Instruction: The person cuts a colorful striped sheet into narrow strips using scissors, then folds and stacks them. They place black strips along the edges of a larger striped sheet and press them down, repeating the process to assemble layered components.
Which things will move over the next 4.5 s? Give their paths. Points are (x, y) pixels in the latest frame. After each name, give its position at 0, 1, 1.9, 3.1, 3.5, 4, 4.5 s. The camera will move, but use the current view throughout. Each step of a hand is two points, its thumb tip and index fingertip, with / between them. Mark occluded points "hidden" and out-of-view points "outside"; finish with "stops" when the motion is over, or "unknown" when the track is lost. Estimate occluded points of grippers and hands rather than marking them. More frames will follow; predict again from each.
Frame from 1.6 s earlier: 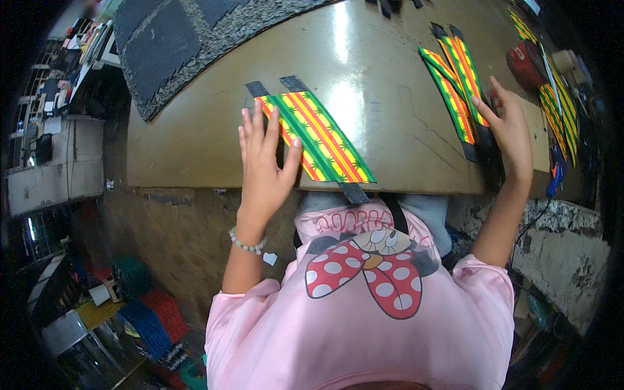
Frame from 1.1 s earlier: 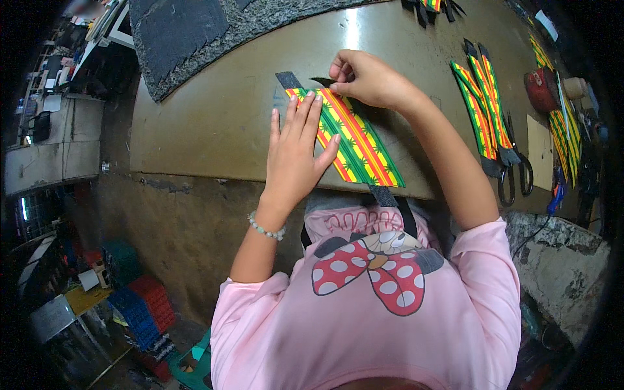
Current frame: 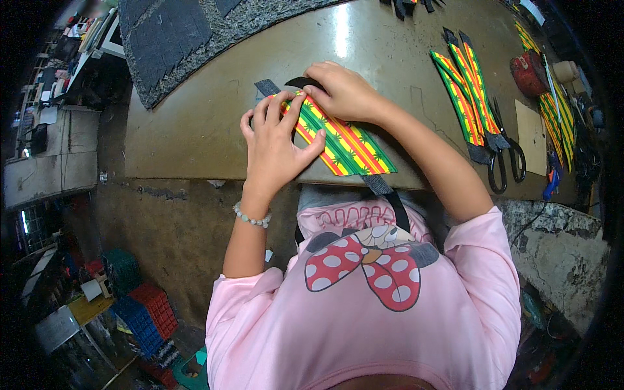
patterned strip with black tab: (356, 135) (356, 132) (371, 113) (478, 87) stops
patterned strip with black tab: (306, 135) (306, 135) (306, 135) (326, 132) (353, 128) (356, 128) (355, 142)
patterned strip with black tab: (337, 139) (337, 139) (337, 139) (348, 147) (373, 151) (373, 152) (367, 156)
left hand: (319, 136)/(301, 99) (320, 134)/(298, 99) (359, 159)/(327, 109) (323, 104)/(324, 95) (358, 111)/(350, 107) (359, 108)/(353, 108) (356, 111)/(350, 104)
right hand: (307, 90)/(310, 81) (314, 112)/(313, 97) (385, 156)/(382, 146) (344, 106)/(338, 101) (373, 115)/(370, 106) (376, 113)/(371, 108) (367, 114)/(357, 113)

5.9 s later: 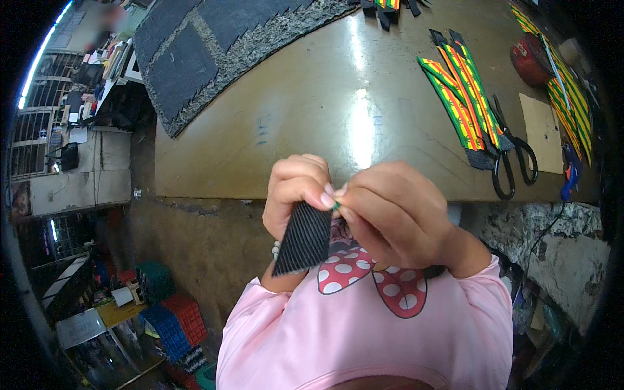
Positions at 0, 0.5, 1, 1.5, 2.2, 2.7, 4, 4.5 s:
patterned strip with black tab: (310, 219) (314, 227) (301, 195) (288, 125) (255, 155) (291, 124) (460, 82) (466, 79)
patterned strip with black tab: (338, 207) (341, 201) (351, 147) (333, 126) (376, 139) (388, 116) (467, 92) (422, 68)
bunch of red, yellow and green patterned strips: (460, 100) (460, 100) (460, 100) (460, 100) (460, 100) (460, 100) (460, 100) (421, 118)
left hand: (349, 201)/(323, 201) (351, 206)/(320, 198) (314, 195)/(295, 184) (293, 133)/(287, 123) (305, 164)/(301, 145) (293, 141)/(301, 127) (443, 92)/(441, 79) (396, 111)/(401, 90)
right hand: (348, 203)/(343, 193) (353, 199)/(347, 186) (376, 87)/(347, 87) (335, 165)/(344, 157) (346, 159)/(336, 149) (378, 131)/(364, 127) (475, 102)/(475, 98) (448, 105)/(448, 97)

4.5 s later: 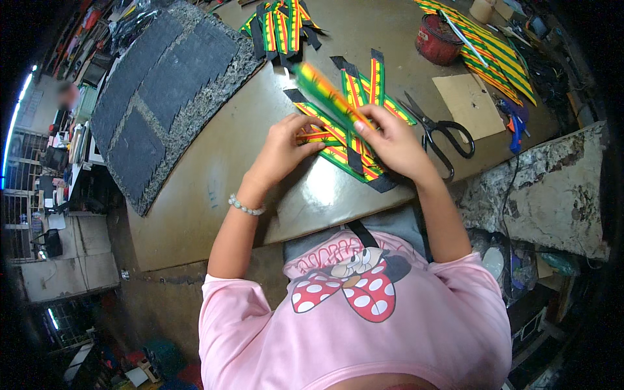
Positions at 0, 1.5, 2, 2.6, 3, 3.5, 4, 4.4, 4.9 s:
patterned strip with black tab: (376, 86) (376, 86) (376, 86) (376, 86) (376, 86) (376, 86) (372, 83) (363, 73) hidden
patterned strip with black tab: (375, 96) (375, 96) (375, 96) (375, 96) (375, 96) (375, 96) (348, 77) (348, 60) hidden
bunch of red, yellow and green patterned strips: (341, 144) (209, 160) (319, 112) (270, 168) (263, 184) (273, 181) (279, 185) (266, 174) (266, 143)
left hand: (320, 145)/(319, 125) (194, 145)/(200, 119) (334, 129)/(310, 117) (242, 131)/(278, 131) (260, 159)/(269, 147) (261, 157)/(270, 144) (269, 161)/(277, 151) (246, 143)/(255, 137) (237, 124)/(268, 109)
right hand: (362, 123)/(363, 115) (264, 183)/(260, 159) (338, 203)/(340, 191) (318, 227)/(317, 195) (341, 178)/(348, 158) (410, 111)/(379, 99) (365, 94)/(356, 72) (341, 69)/(351, 57) (256, 130)/(262, 109)

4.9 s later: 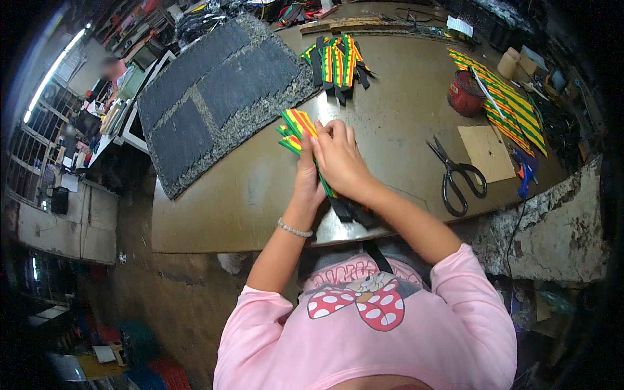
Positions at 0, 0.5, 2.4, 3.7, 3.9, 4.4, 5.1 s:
bunch of red, yellow and green patterned strips: (317, 158) (338, 108) hidden hidden hidden hidden hidden
yellow and green striped sheet: (507, 99) (507, 99) hidden (349, 158) stops
large grey felt mat with black patches: (216, 99) (216, 99) (216, 99) (219, 97) (212, 95) (165, 78) (188, 77)
bunch of black strips: hidden hidden hidden hidden hidden (175, 132) (183, 161)
left hand: (296, 136)/(322, 130) (294, 122)/(309, 117) (231, 151)/(226, 127) (161, 183)/(163, 184) (137, 173)/(152, 171) (85, 144)/(93, 135) (213, 147)/(200, 142)
right hand: (310, 145)/(318, 129) (335, 111)/(336, 112) unknown

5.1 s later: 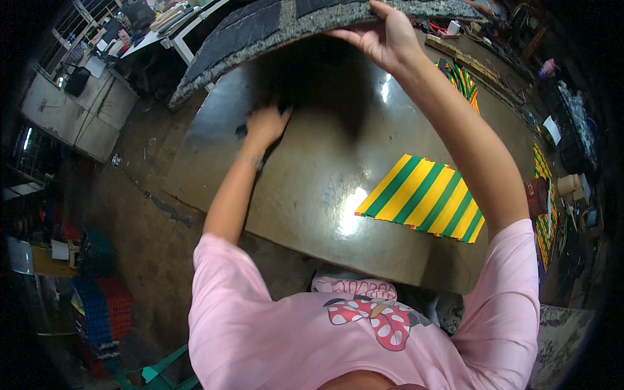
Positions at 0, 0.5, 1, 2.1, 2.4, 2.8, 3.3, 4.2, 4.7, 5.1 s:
large grey felt mat with black patches: (297, 18) (309, 56) stops
bunch of black strips: (268, 112) (283, 208) (474, 201) (493, 203) (491, 207) (476, 190) (478, 194) (499, 204) (495, 197) (504, 211)
left hand: (292, 108)/(277, 93) (278, 215)/(273, 182) (428, 193)/(424, 171) (421, 165)/(433, 162) (432, 182)/(434, 177) (434, 170)/(433, 165) (430, 160)/(434, 168) (439, 196)/(444, 191) (445, 181)/(447, 182) (449, 204)/(449, 194)
right hand: outside (392, 91)/(374, 104) (457, 150)/(449, 148) (461, 180)/(447, 175) (460, 177)/(447, 174) (515, 177)/(508, 162) (469, 177)/(471, 175) (458, 204)/(474, 186) (506, 221)/(507, 203) (476, 188)/(474, 174)

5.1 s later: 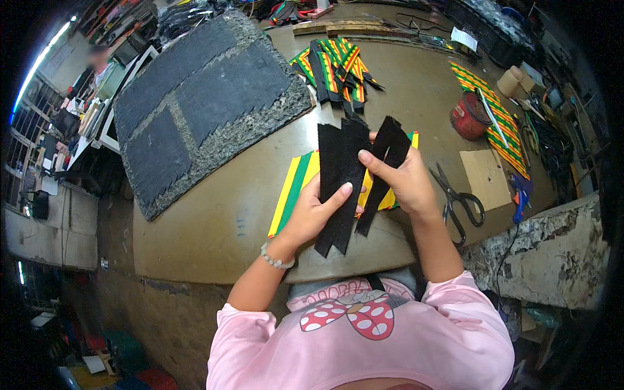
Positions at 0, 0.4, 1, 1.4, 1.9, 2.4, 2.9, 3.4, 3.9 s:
bunch of black strips: (343, 180) (317, 172) (336, 175) (320, 169) (338, 172) (348, 177) (373, 187) (352, 185) (337, 186)
left hand: (346, 184)/(350, 171) (329, 169)/(326, 159) (336, 176)/(334, 164) (333, 172)/(328, 158) (325, 167)/(330, 162) (330, 171)/(328, 158) (280, 154)/(293, 150) (300, 153)/(328, 148) (336, 169)/(352, 165)
right hand: (361, 154)/(360, 139) (459, 130)/(451, 144) (355, 152)/(357, 140) (384, 153)/(370, 124) (370, 150)/(366, 141) (360, 158)/(354, 143) (383, 175)/(379, 137) (358, 169)/(357, 152) (375, 132)/(365, 135)

